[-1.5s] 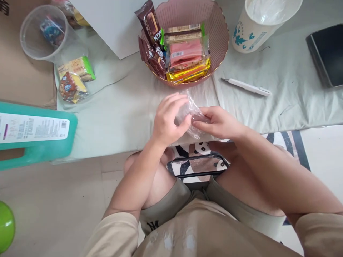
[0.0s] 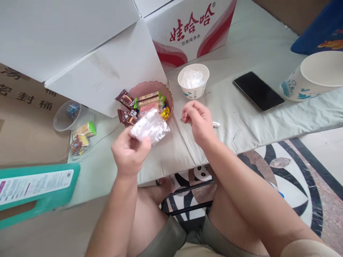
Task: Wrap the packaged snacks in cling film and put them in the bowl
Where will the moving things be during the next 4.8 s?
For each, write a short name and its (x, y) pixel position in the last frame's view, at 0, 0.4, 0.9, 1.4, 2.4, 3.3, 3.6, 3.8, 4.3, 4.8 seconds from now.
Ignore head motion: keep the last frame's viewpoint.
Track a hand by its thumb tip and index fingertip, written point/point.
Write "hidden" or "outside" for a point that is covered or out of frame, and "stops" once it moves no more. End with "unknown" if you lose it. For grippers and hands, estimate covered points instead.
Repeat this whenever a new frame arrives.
clear cling film sheet: (150, 127) (198, 77) (195, 77) (192, 77) hidden hidden hidden hidden hidden hidden
clear cling film sheet: (78, 146) (78, 146) (78, 146) (78, 146) (81, 148) (135, 157) (143, 154) (142, 155) (134, 153) (134, 151)
yellow and brown snack packet bundle: (78, 144) (78, 144) (78, 144) (78, 144) (78, 145) (136, 154) (144, 153) (144, 154) (135, 151) (136, 149)
white utility knife: (215, 124) (215, 124) (215, 124) (215, 124) (215, 124) (215, 124) (215, 124) (215, 124) (205, 115) (151, 160)
left hand: (150, 136)/(144, 138) (187, 82)/(191, 76) (189, 83)/(193, 89) unknown
right hand: (181, 105)/(185, 114) (218, 81)/(213, 93) (215, 82)/(212, 93) (207, 89)/(209, 99) (131, 149)/(143, 156) (141, 162)/(144, 161) (147, 153)/(152, 151) (152, 145)/(155, 146) (198, 122)/(199, 119) (145, 160)/(153, 171)

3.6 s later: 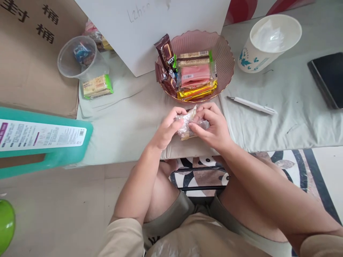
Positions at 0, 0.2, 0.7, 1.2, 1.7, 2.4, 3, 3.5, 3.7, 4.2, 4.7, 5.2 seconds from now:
clear cling film sheet: (189, 124) (188, 124) (179, 119) (181, 117) (182, 118) (167, 115) (191, 127) (201, 130) (200, 130) (192, 126) (193, 125) (190, 125)
yellow and brown snack packet bundle: (188, 123) (188, 122) (177, 118) (180, 115) (182, 116) (168, 113) (191, 127) (193, 127) (193, 128) (191, 126) stops
white utility knife: (252, 106) (252, 106) (254, 96) (197, 133) (194, 133) (209, 115) (236, 108) stops
left hand: (188, 123)/(186, 117) (191, 128)/(184, 118) (180, 121)/(173, 107) (185, 121)/(176, 108) (181, 120)/(174, 110) (159, 110)/(152, 109) (181, 125)/(180, 121) (181, 125)/(183, 125) (190, 135)/(188, 127) (162, 115)/(159, 113) (160, 118)/(158, 108) (159, 106)/(159, 113)
right hand: (189, 124)/(195, 124) (200, 116)/(204, 117) (246, 102)/(250, 99) (199, 130)/(195, 146) (187, 131)/(190, 146) (212, 120)/(206, 112) (211, 130)/(200, 111) (214, 126)/(213, 131) (214, 127)/(212, 131) (219, 126)/(215, 128) unknown

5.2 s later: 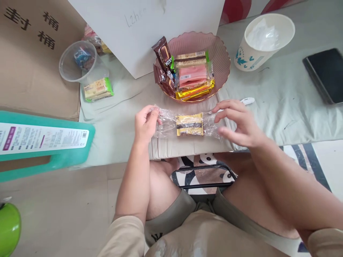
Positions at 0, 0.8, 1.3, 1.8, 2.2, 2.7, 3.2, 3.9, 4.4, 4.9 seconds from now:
clear cling film sheet: (189, 124) (191, 119) (184, 120) (180, 125) (181, 126) (172, 125) (169, 129) (178, 131) (178, 131) (196, 132)
yellow and brown snack packet bundle: (190, 124) (190, 124) (190, 124) (190, 124) (190, 124) (190, 124) (190, 124) (184, 121) (192, 124) (215, 53)
left hand: (159, 106)/(158, 113) (151, 106)/(153, 110) (152, 100)/(150, 105) (148, 102)/(146, 104) (156, 112)/(154, 107) (144, 96)/(140, 105) (125, 105)/(123, 111) (180, 130)/(182, 113) (183, 135)/(181, 109) (186, 133)/(188, 117)
right hand: (211, 128)/(211, 125) (232, 109)/(226, 107) (211, 125)/(207, 129) (211, 128)/(206, 135) (211, 130)/(208, 135) (213, 132)/(211, 137) (205, 147)/(200, 141) (200, 131)/(199, 121) (194, 132)/(188, 117) (208, 71)/(213, 50)

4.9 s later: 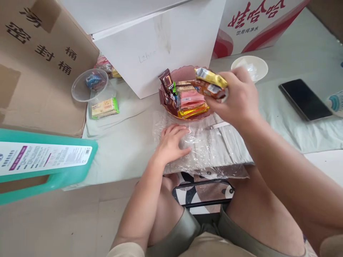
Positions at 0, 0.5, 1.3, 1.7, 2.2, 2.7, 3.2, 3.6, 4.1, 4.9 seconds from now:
clear cling film sheet: (198, 146) (193, 146) (197, 153) (195, 157) (199, 148) (203, 152) (206, 165) (210, 153) (210, 145) (219, 141)
yellow and brown snack packet bundle: (211, 84) (203, 83) stops
left hand: (189, 148)/(190, 133) (185, 143)/(186, 131) (172, 161)/(170, 163) (164, 176)/(150, 174) (165, 163)/(149, 165) (170, 145)/(163, 151) (185, 182)/(186, 167) (183, 153)/(175, 154) (176, 132)/(172, 137) (190, 141)/(188, 145)
right hand: (206, 96)/(209, 82) (209, 169)/(201, 161) (222, 174)/(221, 166) (227, 171)/(237, 179) (230, 151)/(235, 162) (249, 144)/(248, 158) (241, 146)/(247, 163) (246, 144)/(242, 156) (250, 140)/(239, 145) (257, 138)/(246, 143)

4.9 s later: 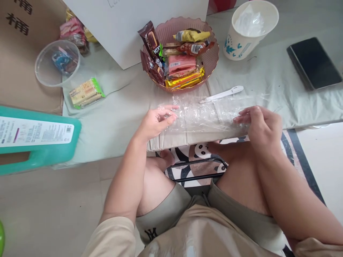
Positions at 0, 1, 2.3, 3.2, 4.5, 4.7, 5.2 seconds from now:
clear cling film sheet: (209, 114) (220, 117) (200, 115) (179, 132) (191, 129) (189, 127) (185, 121)
left hand: (177, 115)/(176, 120) (187, 128)/(178, 137) (164, 115)/(159, 109) (150, 108)/(147, 95) (176, 109)/(175, 107) (171, 104)/(167, 110) (169, 108)/(162, 100)
right hand: (250, 110)/(238, 117) (258, 113)/(251, 124) (239, 115)/(250, 97) (183, 127)/(188, 125) (197, 107)/(200, 112) (195, 105)/(200, 112) (193, 108)/(198, 90)

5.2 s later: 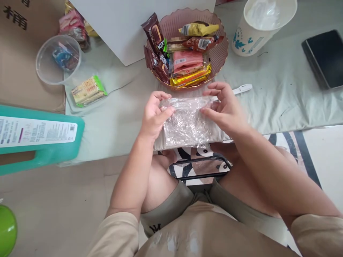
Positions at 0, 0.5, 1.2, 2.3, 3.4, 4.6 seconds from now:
clear cling film sheet: (190, 121) (190, 115) (201, 118) (225, 109) (276, 12) (269, 8)
left hand: (174, 108)/(166, 99) (176, 111)/(170, 102) (167, 105)/(170, 112) (212, 117)/(214, 103) (245, 32)/(248, 33) (110, 91)/(91, 86)
right hand: (199, 107)/(205, 89) (201, 112)/(202, 88) (217, 103)/(211, 109) (231, 114)/(220, 116) (312, 14)/(290, 40) (233, 53)/(235, 65)

